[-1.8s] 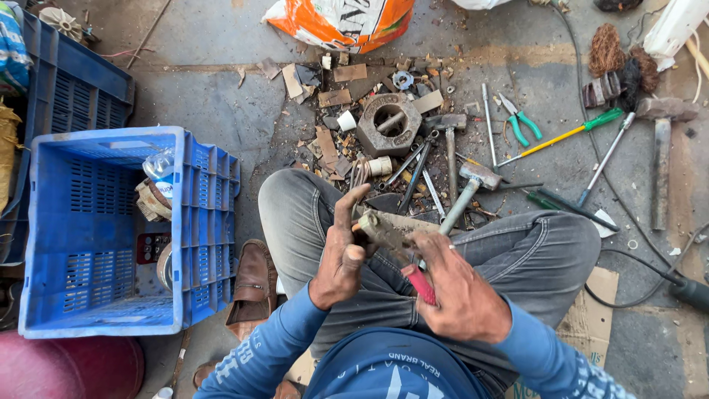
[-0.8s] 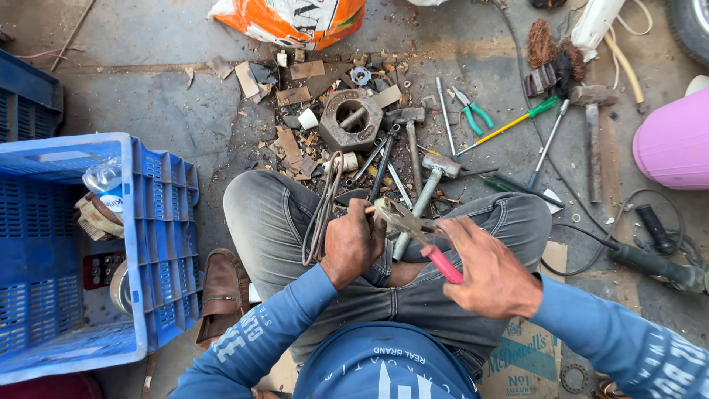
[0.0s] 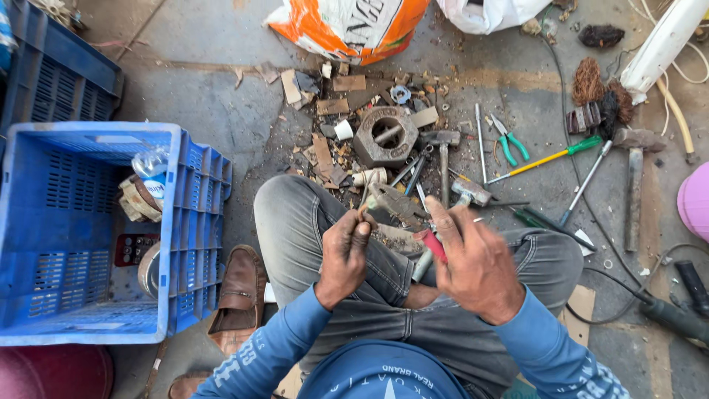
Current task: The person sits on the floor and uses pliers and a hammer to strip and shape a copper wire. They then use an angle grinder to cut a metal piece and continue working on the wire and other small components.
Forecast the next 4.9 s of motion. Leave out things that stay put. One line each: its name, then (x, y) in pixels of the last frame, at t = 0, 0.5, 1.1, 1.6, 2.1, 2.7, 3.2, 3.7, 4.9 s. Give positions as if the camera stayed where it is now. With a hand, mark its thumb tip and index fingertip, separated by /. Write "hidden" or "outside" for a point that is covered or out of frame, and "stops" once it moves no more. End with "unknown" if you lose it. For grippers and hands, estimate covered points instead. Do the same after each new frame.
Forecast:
red and pink handled pliers: (420, 227) (465, 239) (457, 219) (439, 264) (441, 263) (472, 269) (473, 277) (437, 269) (422, 250)
looped copper wire with metal end fitting: (363, 211) (367, 210) (362, 222) (365, 275) (364, 292) (352, 302) (350, 298) (349, 301) (346, 285)
left hand: (367, 222)/(371, 226) (366, 219)/(366, 226) (360, 233)/(374, 227) (365, 247)/(377, 220) (364, 252)/(379, 244) (361, 263)/(377, 251) (365, 268)/(372, 262) (362, 263)/(365, 261) (362, 232)/(372, 211)
right hand: (442, 250)/(436, 202) (448, 234)/(452, 221) (434, 253)/(438, 234) (434, 286)/(438, 239) (453, 276)/(448, 234) (458, 271)/(474, 231) (466, 276)/(465, 241) (457, 280)/(446, 241) (430, 270)/(428, 238)

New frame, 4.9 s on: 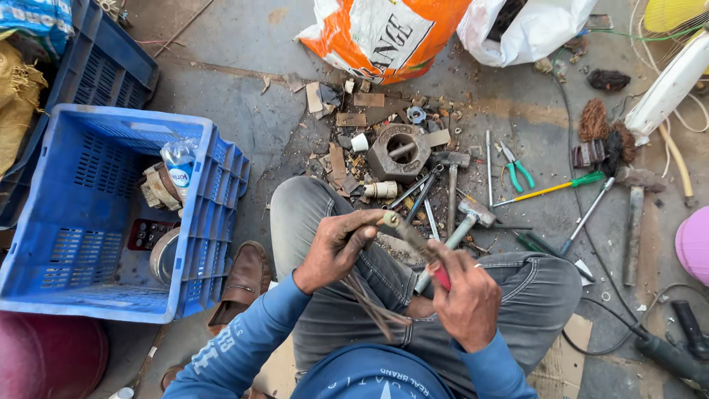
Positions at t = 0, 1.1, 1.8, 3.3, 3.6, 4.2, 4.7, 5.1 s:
red and pink handled pliers: (428, 255) (422, 246) (418, 248) (418, 248) (473, 249) (399, 256) (384, 270) (390, 271)
looped copper wire with metal end fitting: (354, 277) (358, 266) (356, 274) (335, 276) (330, 286) (327, 286) (325, 293) (321, 292)
left hand: (375, 228)/(385, 211) (375, 224)/(381, 206) (374, 230)/(378, 213) (339, 222)/(345, 223) (341, 230)/(341, 239) (333, 239)/(328, 246) (344, 274)/(343, 245) (341, 265)/(344, 243)
right hand: (434, 275)/(434, 244) (423, 260)/(437, 220) (422, 255)/(440, 229) (424, 269)/(431, 224) (434, 246)/(452, 212) (401, 263)/(398, 226) (379, 288)/(383, 250) (380, 289)/(388, 253)

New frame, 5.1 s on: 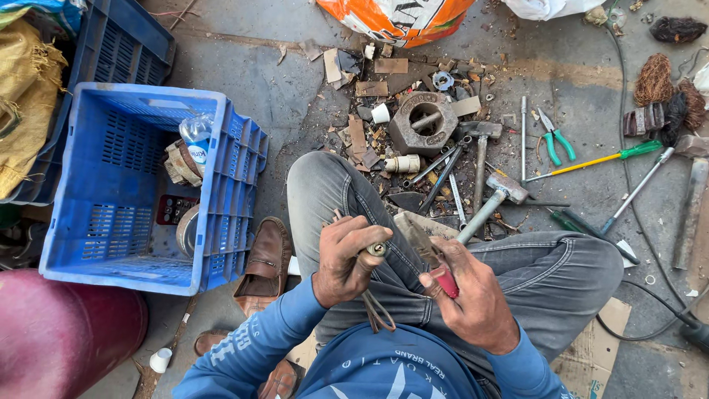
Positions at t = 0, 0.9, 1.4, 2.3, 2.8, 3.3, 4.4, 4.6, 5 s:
red and pink handled pliers: (432, 259) (447, 260) (450, 257) (446, 243) (436, 274) (473, 293) (525, 277) (528, 284) (528, 276)
looped copper wire with metal end fitting: (363, 283) (356, 277) (347, 276) (334, 251) (340, 260) (344, 260) (358, 246) stops
left hand: (384, 256)/(386, 232) (369, 234)/(386, 221) (393, 234)/(393, 214) (342, 230)/(375, 243) (365, 242)/(378, 232) (404, 254)/(405, 229) (448, 259)/(446, 230) (450, 261)/(447, 234) (451, 255)/(449, 229)
right hand: (422, 277)/(430, 241) (432, 277)/(437, 244) (436, 277)/(443, 250) (429, 264)/(434, 235) (424, 289)/(426, 257) (480, 329)/(477, 329) (584, 329)/(551, 257) (590, 343)/(554, 262) (601, 330)/(559, 253)

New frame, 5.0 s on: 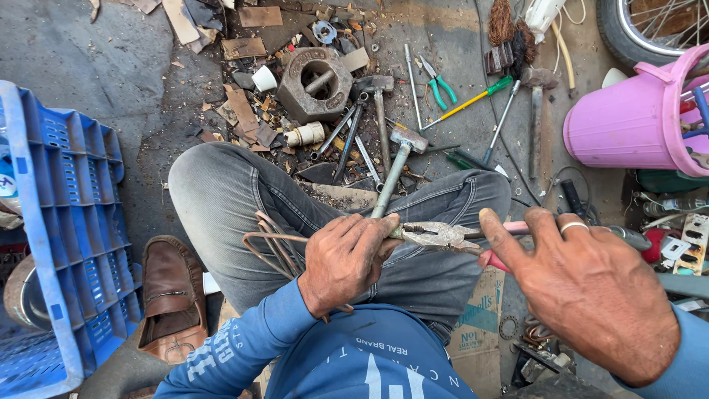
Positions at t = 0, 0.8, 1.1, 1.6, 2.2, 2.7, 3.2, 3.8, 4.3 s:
red and pink handled pliers: (471, 239) (468, 225) (466, 221) (464, 218) (472, 219) (461, 227) (471, 220) (472, 228) (472, 229)
looped copper wire with metal end fitting: (297, 260) (293, 253) (291, 253) (288, 251) (292, 257) (305, 260) (303, 199) (297, 195) (295, 192)
left hand: (399, 242)/(393, 217) (394, 231)/(386, 206) (392, 231)/(382, 205) (392, 228)/(381, 203) (391, 237)/(380, 210) (376, 232)/(375, 208) (382, 218)/(378, 217) (399, 240)/(391, 211) (404, 246)/(391, 215)
right hand: (539, 272)/(494, 212) (500, 245)/(492, 185) (500, 236)/(505, 181) (500, 225)/(508, 183) (484, 234)/(482, 202) (485, 244)/(472, 205) (494, 239)/(489, 180) (522, 227)/(495, 183) (527, 221)/(493, 183)

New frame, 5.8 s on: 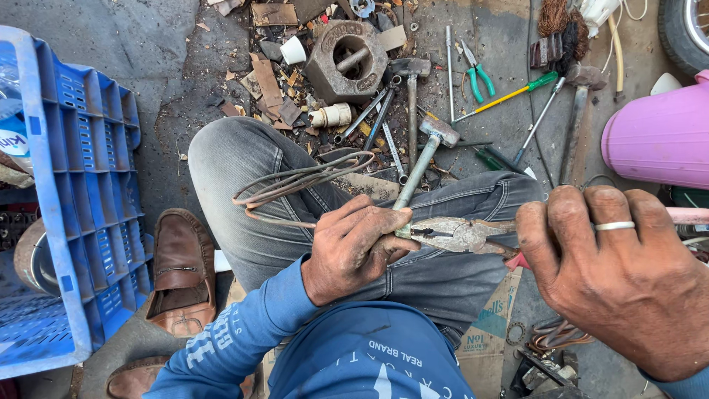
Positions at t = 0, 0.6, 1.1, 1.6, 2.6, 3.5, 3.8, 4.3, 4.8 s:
red and pink handled pliers: (496, 238) (495, 238) (521, 220) (493, 226) (451, 233) (442, 228) (437, 219) (453, 191) (452, 172)
looped copper wire with metal end fitting: (304, 188) (304, 188) (309, 186) (329, 188) (342, 187) (335, 197) (340, 194) (365, 152) (333, 79)
left hand: (412, 248)/(404, 217) (414, 247)/(402, 215) (409, 248)/(401, 216) (411, 247)/(404, 211) (334, 258)/(338, 222) (360, 264)/(361, 213) (375, 234)/(370, 192) (351, 164)/(353, 146) (345, 91)/(343, 82)
right hand: (537, 235)/(551, 200) (549, 231)/(552, 200) (533, 224)/(537, 186) (490, 237)/(491, 208) (443, 243)/(447, 222) (434, 239)/(439, 219) (420, 240)/(423, 227) (429, 201)/(426, 196) (431, 177)/(428, 172)

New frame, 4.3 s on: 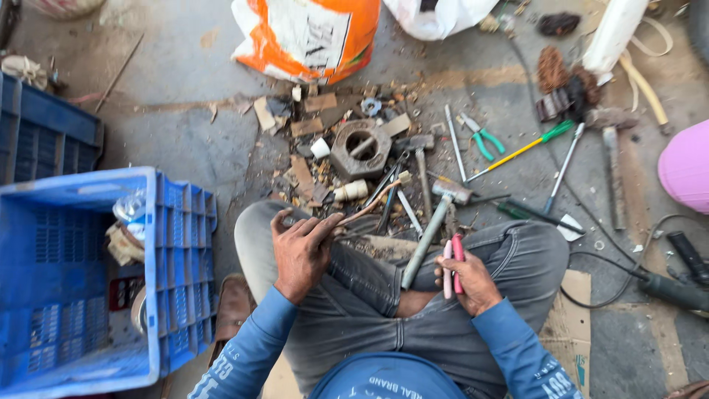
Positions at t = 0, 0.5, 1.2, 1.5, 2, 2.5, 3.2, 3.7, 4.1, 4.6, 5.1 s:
red and pink handled pliers: (453, 246) (458, 230) (455, 229) (451, 223) (421, 174) (454, 188) (476, 176) stops
looped copper wire with metal end fitting: (349, 218) (341, 168) (336, 170) (339, 171) (342, 170) (330, 161) (322, 163) stops
left hand: (339, 228)/(338, 215) (351, 175)/(350, 169) (350, 166)/(346, 165) (349, 171)/(348, 172) (354, 177)/(355, 173) (343, 153)/(341, 155) (329, 143)/(328, 147) (343, 142)/(334, 142) (341, 141)/(332, 143) stops
right hand: (441, 259)/(441, 255) (446, 237)/(446, 233) (447, 239)/(444, 240) (436, 239)/(446, 222) (413, 189)/(429, 191) (439, 193)/(448, 182) (469, 194)/(492, 177) (411, 188)/(417, 168) (381, 145)/(379, 132) (381, 147)/(379, 136) (431, 211)/(448, 201)

